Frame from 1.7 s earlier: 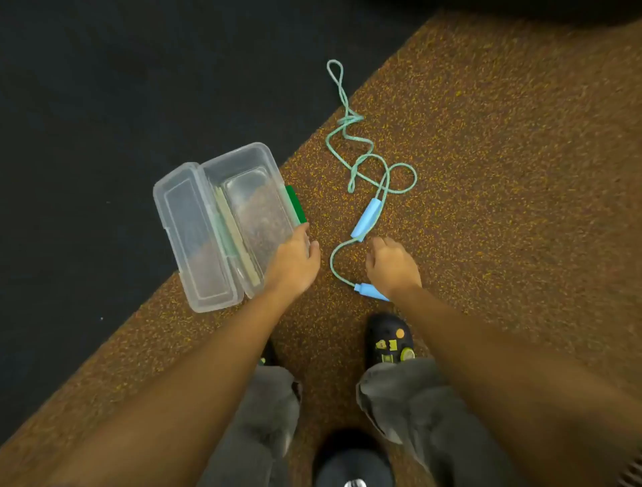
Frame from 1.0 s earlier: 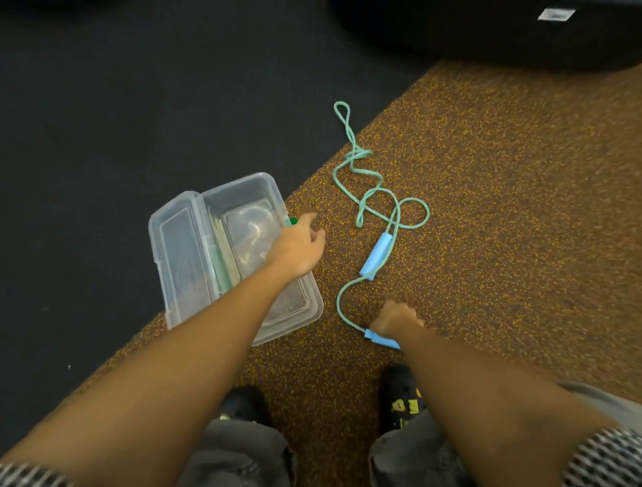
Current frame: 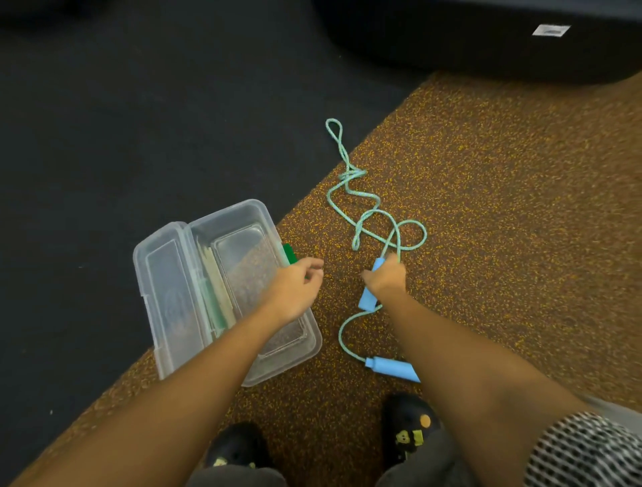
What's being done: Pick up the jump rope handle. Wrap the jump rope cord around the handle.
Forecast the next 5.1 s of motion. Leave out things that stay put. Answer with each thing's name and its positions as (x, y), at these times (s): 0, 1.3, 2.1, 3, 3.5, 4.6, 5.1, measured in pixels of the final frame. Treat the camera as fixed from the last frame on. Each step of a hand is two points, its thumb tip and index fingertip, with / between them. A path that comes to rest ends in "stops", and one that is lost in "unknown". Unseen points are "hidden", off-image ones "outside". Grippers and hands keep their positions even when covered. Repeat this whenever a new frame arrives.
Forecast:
green jump rope with blue handles: (377, 246) outside hidden hidden hidden hidden hidden
left hand: (321, 267)/(326, 258) (366, 337)/(362, 354) (373, 401)/(383, 470) (347, 389)/outside (403, 447)/(486, 464) (165, 233)/(273, 219) (408, 380)/outside
right hand: (364, 272)/(387, 259) (337, 462)/(330, 334) (369, 381)/(376, 366) (307, 307)/(316, 291) (310, 300)/(355, 280) (284, 410)/(323, 423) outside/(436, 404)

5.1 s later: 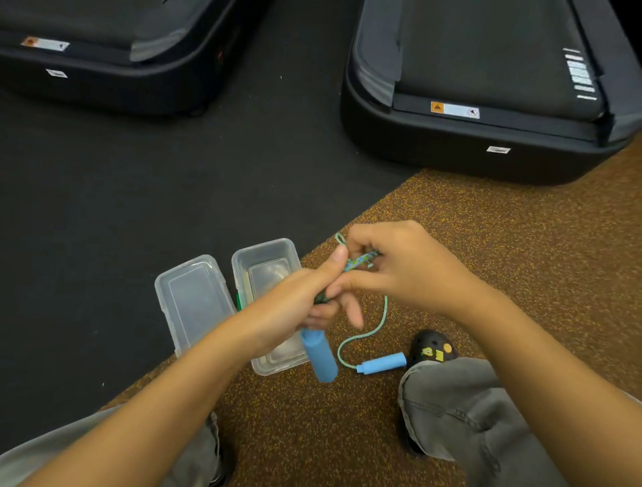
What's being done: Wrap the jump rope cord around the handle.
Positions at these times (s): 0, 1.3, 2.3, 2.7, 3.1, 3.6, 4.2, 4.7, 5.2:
green jump rope with blue handles: (336, 286) (321, 295) (315, 275) (304, 274) (328, 287) (311, 267) (321, 283) (315, 297) (301, 254)
left hand: (347, 246)/(366, 325) (342, 246)/(338, 318) (313, 225)/(355, 216) (314, 238)/(335, 229) (339, 234)/(366, 294) (297, 206)/(329, 211) (343, 243)/(365, 262) (340, 242)/(339, 281) (298, 213)/(318, 213)
right hand: (323, 287)/(358, 267) (316, 297)/(331, 295) (323, 278)/(332, 283) (314, 296)/(325, 296) (338, 243)/(350, 247) (331, 257)/(333, 263) (320, 288)/(335, 285) (340, 247)/(347, 255) (322, 282)/(332, 288)

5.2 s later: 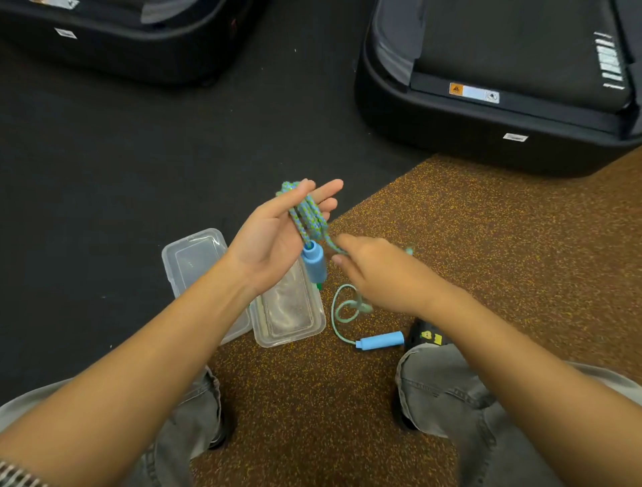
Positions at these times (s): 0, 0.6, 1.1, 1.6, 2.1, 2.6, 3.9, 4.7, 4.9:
green jump rope with blue handles: (312, 226) (331, 245) (321, 229) (330, 256) (328, 253) (314, 235) (318, 234) (342, 268) (338, 275)
left hand: (312, 183)/(331, 184) (365, 227)/(363, 276) (316, 187)/(346, 183) (349, 208)/(378, 255) (317, 176)/(322, 212) (333, 193)/(349, 209) (327, 198)/(346, 190) (364, 228)/(341, 266) (353, 198)/(327, 244)
right hand: (331, 255)/(340, 262) (357, 229)/(360, 234) (331, 257)/(331, 261) (326, 257)/(339, 248) (349, 212)/(360, 235) (323, 261)/(332, 260) (327, 263)/(343, 268) (355, 207)/(356, 217) (350, 213)/(349, 228)

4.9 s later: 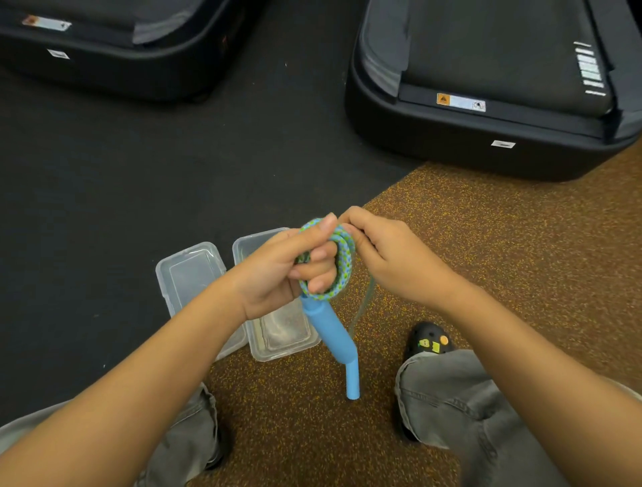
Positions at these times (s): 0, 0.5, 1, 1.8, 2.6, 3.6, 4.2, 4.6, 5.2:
green jump rope with blue handles: (329, 289) (318, 255) (324, 262) (332, 279) (329, 272) (337, 290) (333, 287) (324, 296) (337, 274)
left hand: (341, 212)/(316, 260) (310, 204)/(324, 209) (334, 225)/(361, 245) (330, 215)/(333, 237) (330, 220)/(346, 290) (344, 233)/(324, 267) (336, 217)/(319, 256) (341, 234)/(327, 265) (365, 252)/(361, 254)
right hand: (339, 227)/(339, 242) (325, 271)/(329, 275) (325, 267)/(336, 262) (346, 252)/(342, 258) (333, 258)/(338, 264) (336, 223)/(304, 246) (337, 225)/(305, 220) (318, 268)/(305, 232) (347, 244)/(328, 221)

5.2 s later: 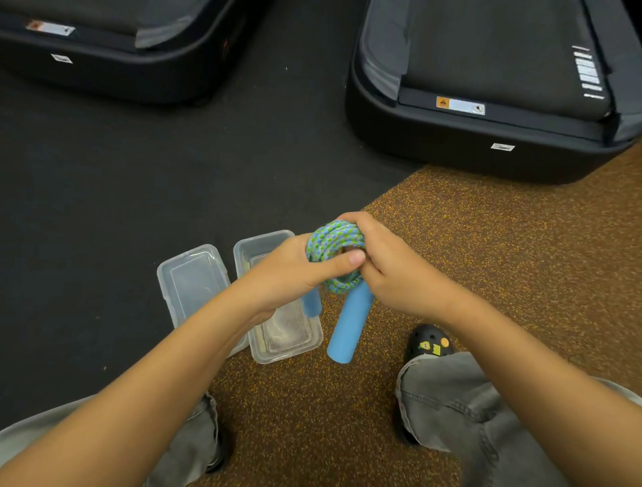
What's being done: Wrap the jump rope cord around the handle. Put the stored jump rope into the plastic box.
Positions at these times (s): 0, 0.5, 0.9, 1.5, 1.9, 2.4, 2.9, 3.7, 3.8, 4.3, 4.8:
green jump rope with blue handles: (338, 276) (351, 253) (352, 245) (322, 260) (301, 268) (285, 263) (250, 263) (274, 298) (276, 299) stops
left hand: (366, 255)/(362, 256) (366, 282)/(356, 263) (342, 318)/(356, 282) (339, 285)/(339, 281) (307, 264)/(322, 257) (276, 240)/(294, 233) (233, 246)/(249, 242) (269, 282)/(278, 285) (271, 285)/(281, 287) (273, 299)/(277, 300) (242, 303)/(251, 308)
right hand: (348, 247)/(329, 224) (361, 212)/(354, 195) (355, 208)/(352, 197) (319, 227)/(321, 209) (296, 230)/(297, 205) (265, 239)/(271, 217) (240, 264)/(238, 245) (266, 279)/(264, 285) (267, 280)/(267, 287) (275, 288)/(282, 291) (276, 293)/(282, 277)

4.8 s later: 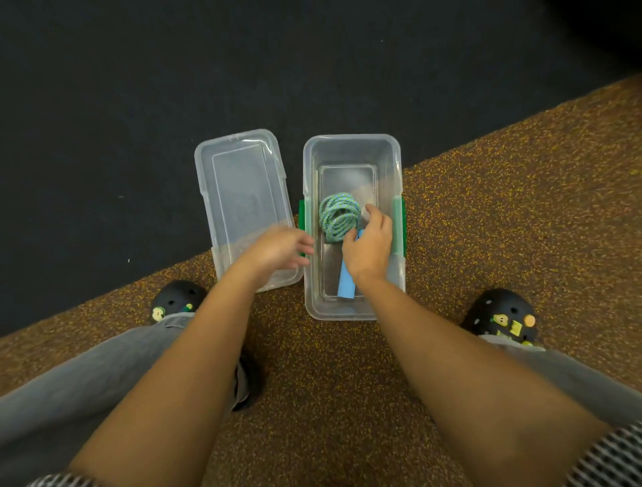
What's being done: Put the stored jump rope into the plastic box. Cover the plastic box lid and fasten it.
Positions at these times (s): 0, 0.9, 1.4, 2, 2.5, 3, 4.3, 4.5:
clear plastic box lid: (247, 206) (242, 210) (232, 218) (244, 198) (361, 224) (354, 233) stops
left hand: (305, 234)/(316, 242) (215, 239)/(202, 234) (206, 227)/(205, 239) (206, 207)/(211, 222) (310, 237)/(313, 234) (307, 252)/(307, 246) (370, 246)/(336, 169) (363, 256)/(335, 174)
right hand: (353, 229)/(365, 207) (252, 252)/(276, 217) (242, 259)/(274, 223) (297, 214)/(315, 199) (407, 244)/(416, 233) (402, 252)/(408, 235) (348, 177)/(377, 134) (346, 180)/(377, 138)

